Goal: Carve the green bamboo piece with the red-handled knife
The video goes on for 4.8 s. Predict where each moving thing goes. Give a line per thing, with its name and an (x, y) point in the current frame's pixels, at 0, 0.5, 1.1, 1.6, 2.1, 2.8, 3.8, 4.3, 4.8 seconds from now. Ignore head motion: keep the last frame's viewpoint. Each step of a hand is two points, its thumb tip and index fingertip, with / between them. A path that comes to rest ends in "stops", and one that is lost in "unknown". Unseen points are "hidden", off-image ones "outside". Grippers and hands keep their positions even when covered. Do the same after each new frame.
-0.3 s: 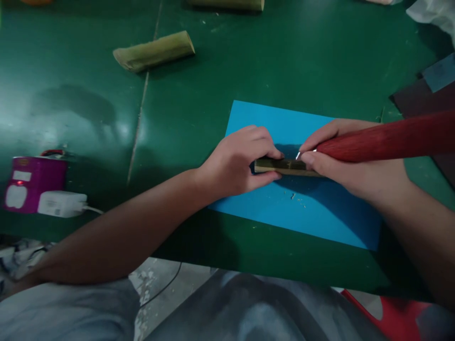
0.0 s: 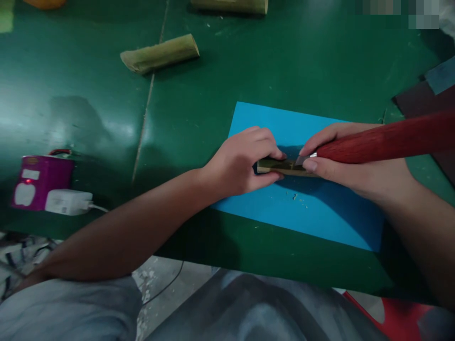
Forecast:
red-handled carving knife: (384, 143) (381, 147) (383, 153) (381, 157) (431, 153) (428, 168) (397, 139) (386, 142) (387, 144)
left hand: (280, 173)/(279, 163) (281, 173)/(279, 163) (294, 193)/(291, 152) (281, 173)/(280, 159) (287, 173)/(298, 161) (284, 180)/(297, 151) (277, 171)/(300, 149) stops
right hand: (296, 160)/(303, 157) (299, 168)/(300, 166) (302, 157)/(301, 152) (301, 153)/(306, 154) (331, 135)/(331, 150) (331, 141)/(328, 150) (304, 153)/(310, 157) (303, 158)/(308, 161) (303, 163)/(308, 162)

